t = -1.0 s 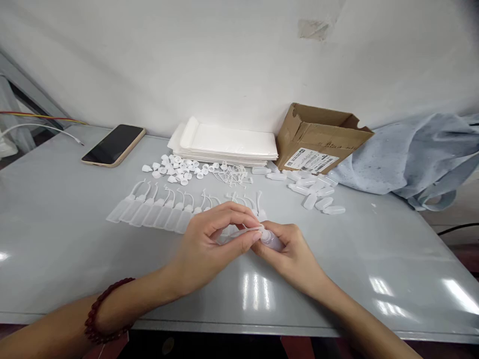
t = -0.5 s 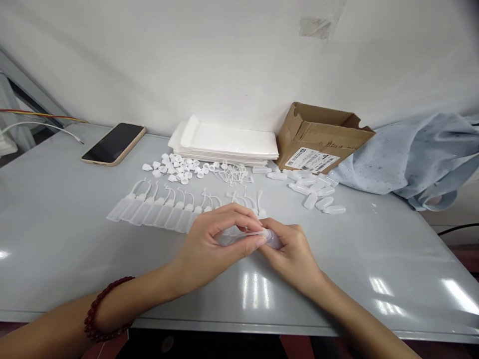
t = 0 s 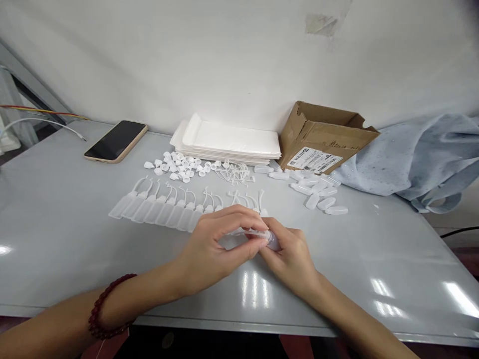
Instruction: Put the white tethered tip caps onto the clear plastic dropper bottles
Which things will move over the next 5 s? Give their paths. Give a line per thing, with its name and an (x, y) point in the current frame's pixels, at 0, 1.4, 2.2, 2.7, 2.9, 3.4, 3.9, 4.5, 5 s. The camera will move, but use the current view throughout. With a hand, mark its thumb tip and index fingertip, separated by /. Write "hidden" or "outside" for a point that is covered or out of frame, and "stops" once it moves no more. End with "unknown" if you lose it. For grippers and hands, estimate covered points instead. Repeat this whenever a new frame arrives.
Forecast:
clear plastic dropper bottle: (272, 240) (270, 238) (281, 243) (274, 249) (276, 250) (267, 241) (292, 223) (285, 219) (277, 225)
white tethered tip cap: (266, 235) (256, 229) (234, 202) (265, 233) (264, 234) (261, 226) (286, 203) (285, 203) (276, 211)
left hand: (260, 240)/(270, 234) (257, 218)/(263, 226) (238, 195)/(230, 219) (263, 239)/(267, 239) (262, 241)/(266, 243) (258, 239)/(263, 237) (289, 216)/(289, 206) (286, 228)/(285, 208) (279, 234)/(274, 211)
right hand: (256, 236)/(247, 230) (265, 234)/(256, 241) (273, 229)/(267, 244) (268, 233)/(261, 246) (272, 229)/(259, 244) (261, 230)/(257, 238) (292, 199)/(280, 211) (291, 206)/(301, 225) (283, 218)/(279, 225)

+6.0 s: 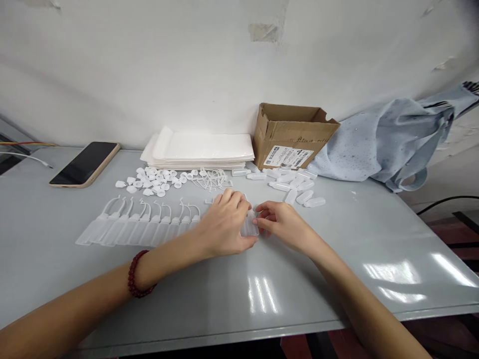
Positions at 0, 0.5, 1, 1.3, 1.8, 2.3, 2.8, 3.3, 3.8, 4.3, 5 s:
left hand: (255, 236)/(250, 213) (258, 237)/(250, 209) (260, 233)/(257, 215) (255, 233)/(253, 214) (257, 235)/(255, 213) (257, 234)/(258, 213) (254, 234)/(257, 215) (253, 235)/(257, 215) (254, 236)/(260, 217) (257, 239)/(258, 213) (254, 237)/(258, 211)

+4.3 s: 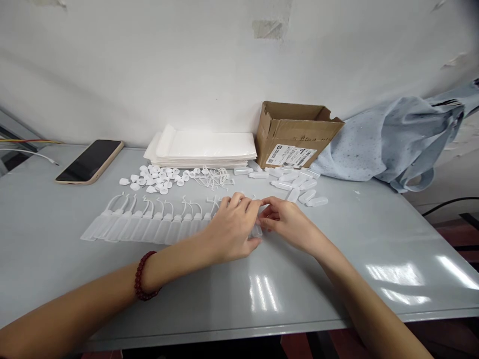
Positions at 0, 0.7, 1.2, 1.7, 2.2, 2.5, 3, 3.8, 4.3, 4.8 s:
clear plastic dropper bottle: (293, 195) (293, 195) (292, 196) (291, 197) (282, 196) (257, 197) (246, 211) (230, 212) (227, 222) (229, 228)
white tethered tip cap: hidden hidden hidden hidden (207, 169) (229, 169) (237, 203) (220, 204) (228, 211) (232, 215)
left hand: (258, 238)/(260, 211) (256, 236)/(260, 210) (261, 218)/(253, 186) (197, 168)/(203, 168) (202, 168)/(204, 174) (225, 170)/(229, 173) (236, 202)/(242, 208) (221, 211)/(227, 211) (227, 214)/(228, 209) (232, 216)/(234, 217)
right hand: (259, 220)/(255, 210) (259, 219)/(255, 209) (272, 206)/(270, 196) (304, 201)/(285, 197) (283, 197)/(276, 190) (260, 202)/(259, 194) (248, 211)/(247, 187) (242, 216)/(248, 213) (232, 232)/(250, 231) (228, 237)/(244, 224)

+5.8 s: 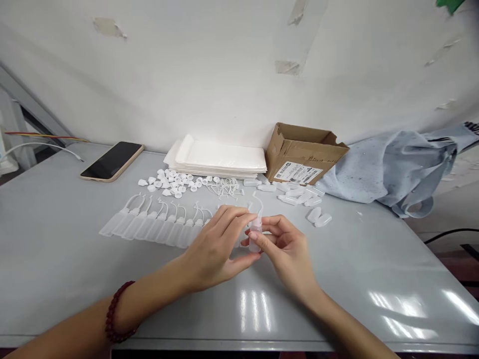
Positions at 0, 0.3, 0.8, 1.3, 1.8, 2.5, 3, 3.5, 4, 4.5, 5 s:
clear plastic dropper bottle: (255, 237) (261, 235) (276, 232) (272, 234) (270, 235) (271, 237) (272, 237) (271, 236) (272, 235) (278, 235) (271, 235)
white tethered tip cap: (257, 219) (263, 217) (275, 218) (271, 221) (269, 222) (269, 223) (268, 223) (268, 222) (269, 221) (275, 221) (268, 221)
left hand: (256, 248)/(259, 220) (260, 241)/(263, 219) (278, 245)/(273, 219) (275, 246)/(269, 223) (272, 245)/(266, 223) (271, 219)/(263, 206) (241, 195)/(246, 196) (243, 198)/(248, 201) (245, 199)/(250, 203) stops
right hand: (251, 232)/(258, 227) (255, 230)/(265, 224) (284, 218)/(280, 230) (279, 224)/(273, 234) (275, 227)/(271, 235) (275, 226)/(270, 233) (276, 226)/(272, 233) (272, 228)/(270, 228) (274, 226)/(270, 224) (275, 226)/(275, 226) (270, 228)/(270, 222)

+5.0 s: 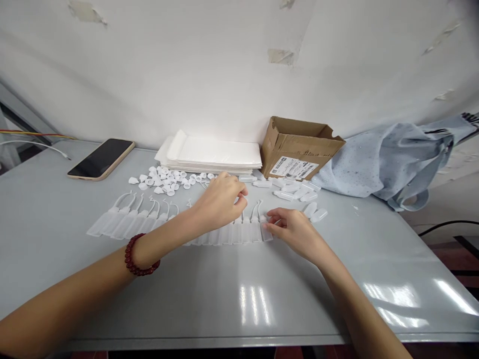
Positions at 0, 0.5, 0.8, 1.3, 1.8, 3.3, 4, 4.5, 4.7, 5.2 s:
clear plastic dropper bottle: (284, 195) (284, 195) (284, 195) (284, 195) (284, 195) (284, 195) (283, 195) (283, 197) (283, 198) (273, 200)
white tethered tip cap: hidden hidden hidden hidden hidden hidden hidden hidden (235, 172) (246, 171)
left hand: (241, 197)/(245, 202) (238, 194)/(243, 198) (235, 192)/(242, 196) (235, 192)/(241, 196) (236, 192)/(241, 195) (234, 189)/(241, 193) (223, 189)/(239, 190) (223, 187)/(236, 194) (229, 171)/(237, 176) (246, 176)/(249, 179)
right hand: (265, 224)/(265, 218) (266, 222)/(265, 218) (268, 222)/(267, 222) (266, 224)/(265, 220) (265, 223)/(264, 220) (266, 222)/(265, 218) (288, 201)/(280, 195) (289, 203)/(279, 192) (286, 203)/(279, 193) (273, 205)/(268, 195)

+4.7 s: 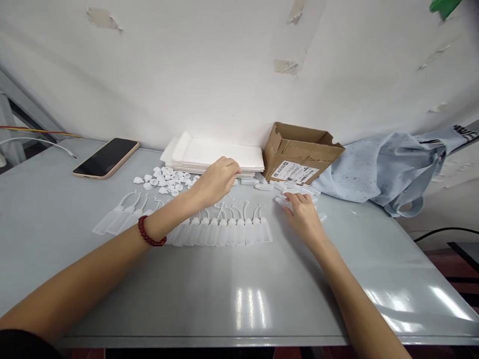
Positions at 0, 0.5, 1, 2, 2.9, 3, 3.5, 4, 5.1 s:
clear plastic dropper bottle: (284, 201) (276, 202) (254, 222) (254, 222) (282, 222) (282, 226) (278, 232) (277, 235) (276, 237)
white tethered tip cap: (239, 175) (252, 174) (246, 210) (248, 212) (278, 208) (280, 212) (276, 220) (275, 223) (275, 226)
left hand: (234, 174)/(241, 178) (252, 179)/(254, 182) (249, 207)/(250, 213) (248, 220)/(254, 210) (279, 230)/(280, 212) (283, 234)/(282, 216) (278, 240)/(274, 222) (278, 242)/(272, 224) (280, 247)/(271, 225)
right hand: (287, 206)/(280, 196) (276, 208)/(271, 198) (255, 228)/(250, 217) (252, 229)/(252, 215) (280, 211)/(277, 215) (285, 214)/(281, 221) (283, 224)/(278, 230) (281, 227)/(282, 236) (280, 227)/(283, 238)

